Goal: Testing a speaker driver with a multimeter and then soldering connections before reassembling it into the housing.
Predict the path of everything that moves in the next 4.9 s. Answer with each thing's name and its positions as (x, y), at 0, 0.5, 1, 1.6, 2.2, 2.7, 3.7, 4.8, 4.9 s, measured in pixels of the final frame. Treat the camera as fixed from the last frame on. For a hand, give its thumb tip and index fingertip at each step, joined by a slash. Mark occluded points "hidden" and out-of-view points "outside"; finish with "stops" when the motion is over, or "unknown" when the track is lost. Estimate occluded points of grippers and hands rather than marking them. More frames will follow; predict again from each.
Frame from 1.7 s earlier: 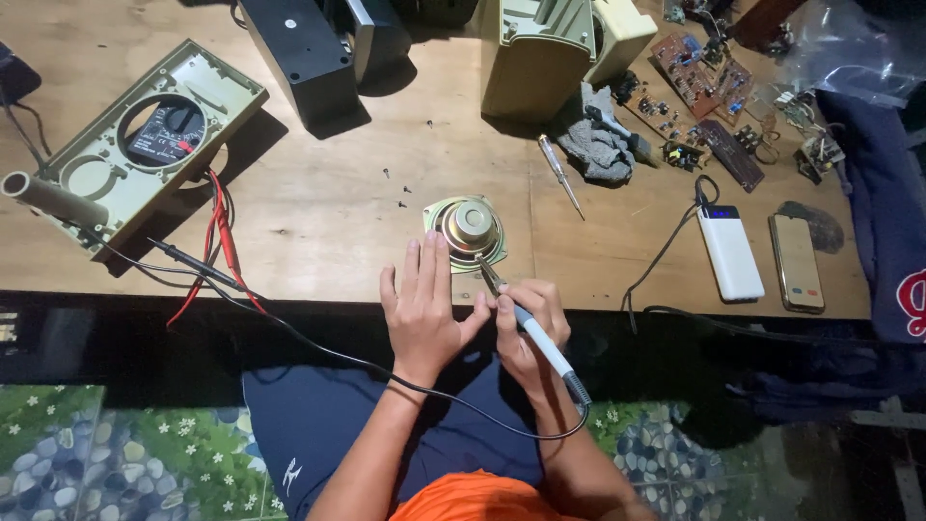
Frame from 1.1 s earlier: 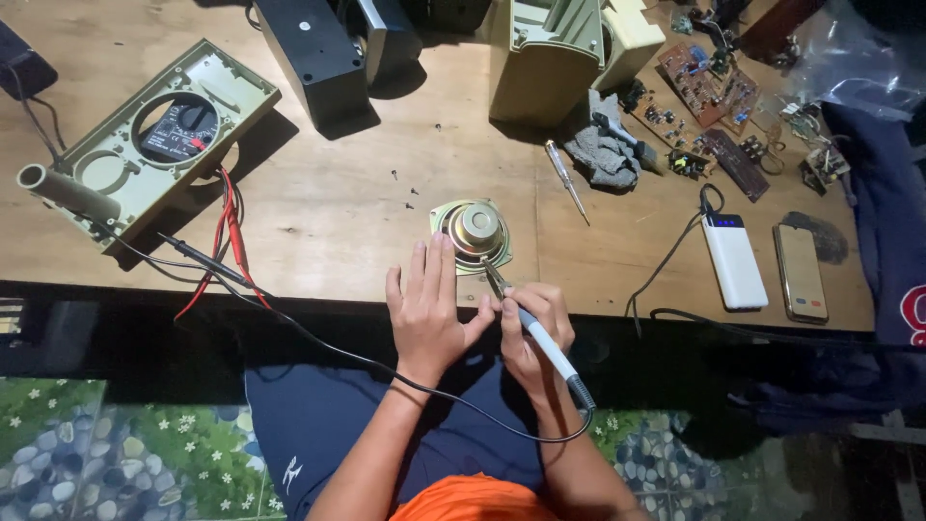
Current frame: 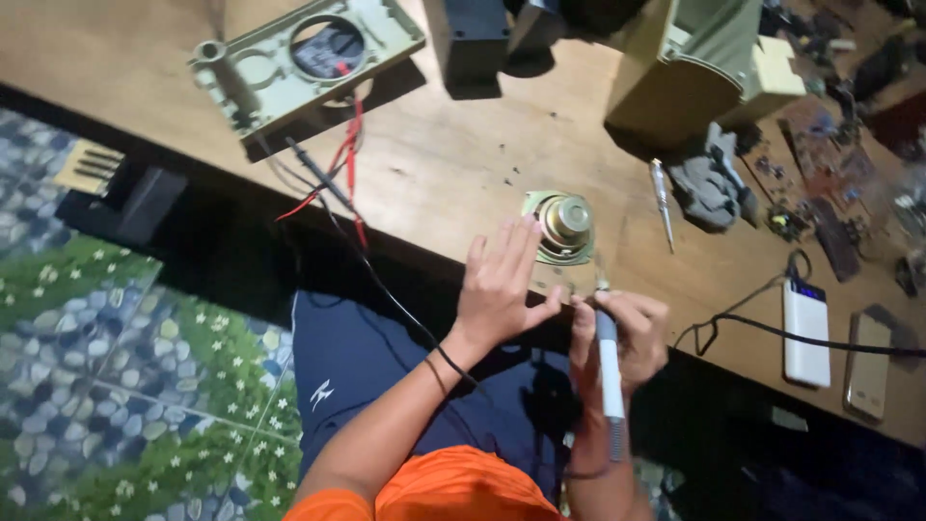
soldering iron with pale blue handle: (609, 362) (181, 138) (183, 56) (184, 19) stops
red multimeter probe: (352, 171) (352, 171) (352, 171) (352, 171) (352, 171) (394, 178) (494, 291) (587, 323) (585, 321)
black multimeter probe: (318, 172) (318, 172) (318, 172) (318, 172) (321, 170) (369, 197) (612, 289) (615, 272) (610, 265)
left hand: (562, 288)/(540, 225) (558, 296)/(535, 245) (565, 297)/(532, 256) (562, 291)/(546, 277) (530, 337)/(515, 339) (354, 293)/(338, 270) (488, 310)/(497, 277) (578, 341)/(594, 281) (579, 330)/(603, 292)
right hand: (578, 303)/(599, 293) (243, 34)/(246, 31) outside (219, 3)/outside (331, 208)/(337, 161) (395, 223)/(400, 215) (582, 320)/(589, 292) (570, 320)/(586, 302) (561, 322)/(582, 299)

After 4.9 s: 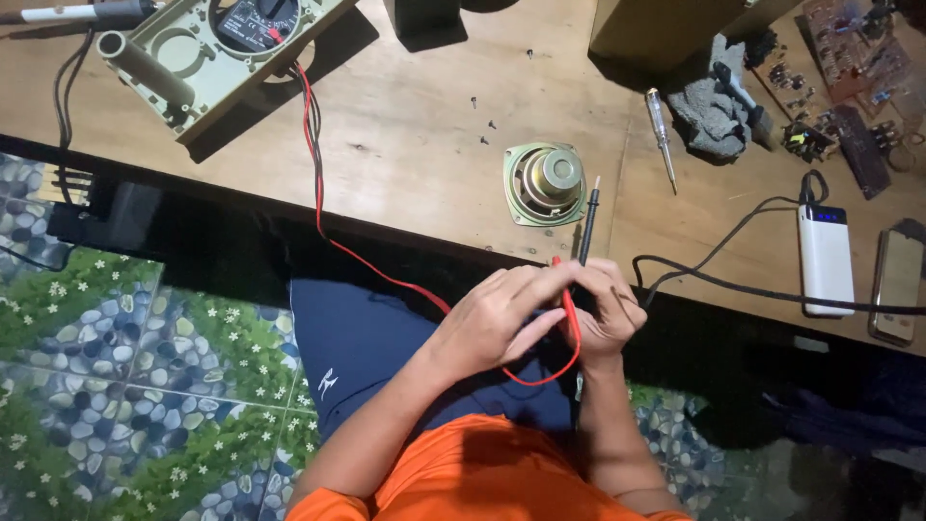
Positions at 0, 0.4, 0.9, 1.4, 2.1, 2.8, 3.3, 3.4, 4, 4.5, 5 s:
red multimeter probe: (566, 297) (512, 286) (519, 222) (526, 221) (524, 219) (531, 222) (535, 220) (538, 221) (553, 215) stops
black multimeter probe: (589, 232) (578, 241) (591, 248) stops
left hand: (556, 310)/(577, 267) (544, 283)/(537, 283) (504, 206)/(524, 229) (522, 206)/(536, 230) (511, 208)/(529, 229) (522, 216)/(534, 236) stops
right hand: (540, 299)/(562, 271) (553, 271)/(563, 263) (628, 278)/(590, 261) (583, 235)/(586, 227) (593, 238)/(591, 232) stops

